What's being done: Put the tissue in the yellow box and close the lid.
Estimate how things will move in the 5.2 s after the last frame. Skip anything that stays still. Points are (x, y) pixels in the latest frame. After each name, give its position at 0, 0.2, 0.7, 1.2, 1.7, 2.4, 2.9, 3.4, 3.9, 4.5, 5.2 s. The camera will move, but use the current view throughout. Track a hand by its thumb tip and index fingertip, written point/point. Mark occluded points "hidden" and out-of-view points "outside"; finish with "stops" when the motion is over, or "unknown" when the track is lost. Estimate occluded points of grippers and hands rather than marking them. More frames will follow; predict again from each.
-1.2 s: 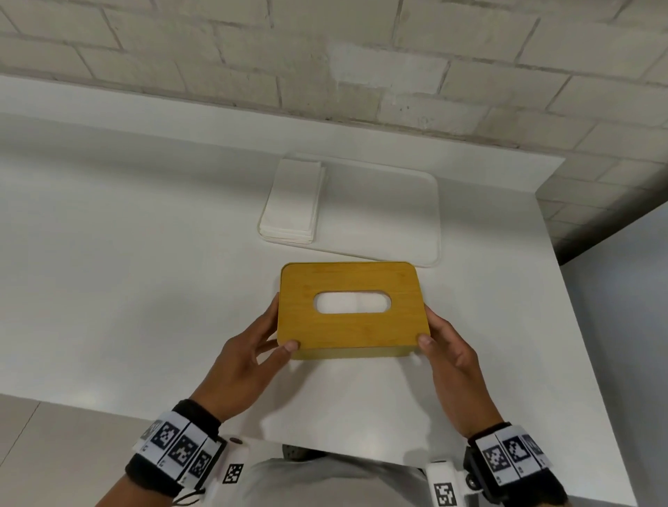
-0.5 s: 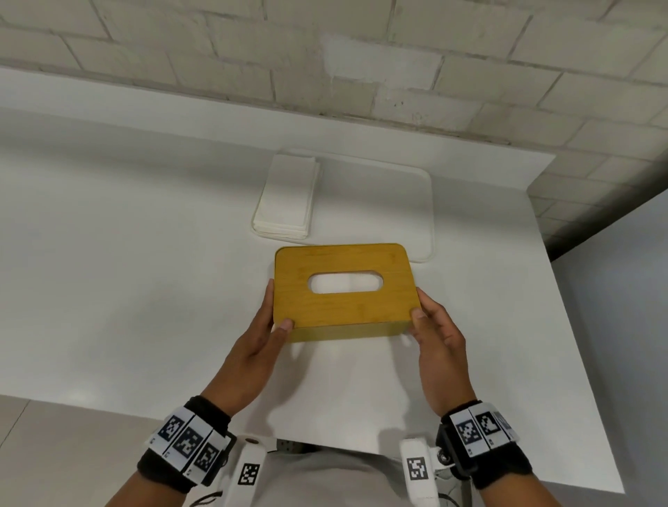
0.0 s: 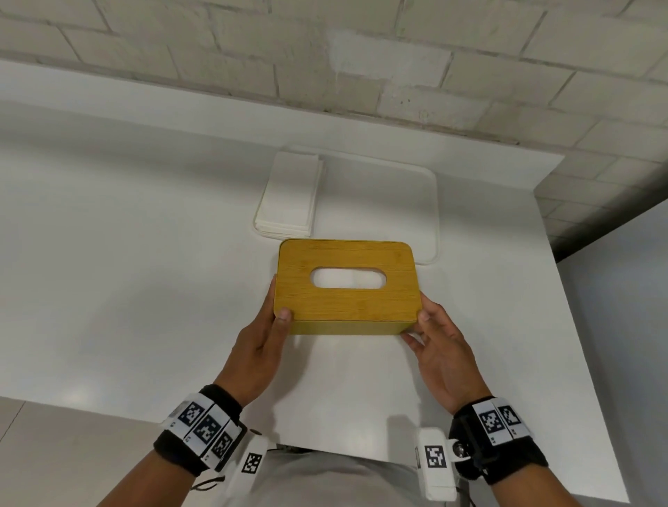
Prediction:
white tissue sheet: (349, 278) (348, 276) (350, 275) (350, 275) (350, 275) (333, 275) (329, 274) (332, 277) (325, 275) (337, 270) (342, 266)
left hand: (284, 310)/(279, 273) (284, 309)/(275, 272) (283, 281)/(271, 242) (324, 279)/(284, 229) (318, 271)/(283, 232) (304, 269)/(294, 234) (320, 279)/(294, 231) (319, 278)/(294, 230) (318, 278)/(293, 231) (319, 280)/(294, 230) (315, 303)/(273, 231)
right hand: (419, 313)/(410, 291) (424, 310)/(413, 290) (402, 298)/(421, 261) (397, 256)/(402, 235) (401, 242)/(392, 242) (354, 272)/(332, 268) (353, 282)/(342, 281) (343, 280)/(318, 274) (333, 280)/(340, 282) (355, 254)/(355, 257) (414, 250)/(412, 229)

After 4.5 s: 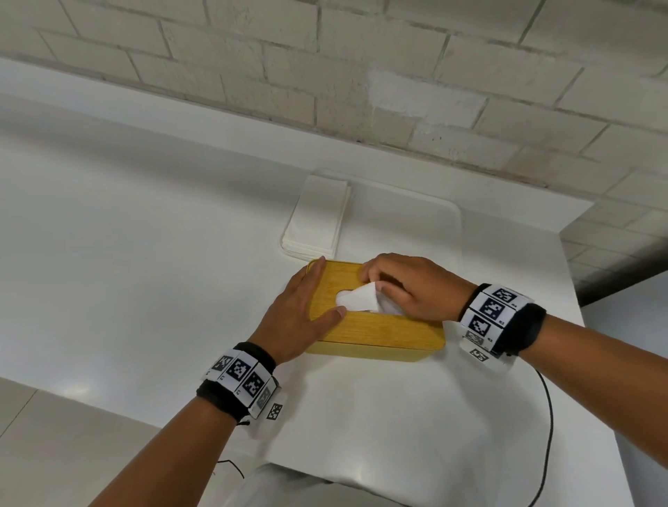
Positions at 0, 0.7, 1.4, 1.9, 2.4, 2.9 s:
yellow tissue box with slotted wooden lid: (375, 309) (373, 310) (551, 363) (545, 277) (537, 244) (541, 241)
white tissue sheet: (361, 299) (367, 295) (558, 349) (555, 257) (546, 223) (550, 221)
left hand: (341, 305)/(321, 254) (338, 330)/(302, 255) (506, 369)/(489, 299) (514, 276)/(499, 247) (510, 243)/(492, 216) (509, 240)/(498, 209)
right hand: (378, 283)/(379, 287) (438, 286)/(437, 265) (570, 416)/(608, 390) (572, 294)/(598, 279) (561, 254)/(585, 241) (563, 251)/(595, 239)

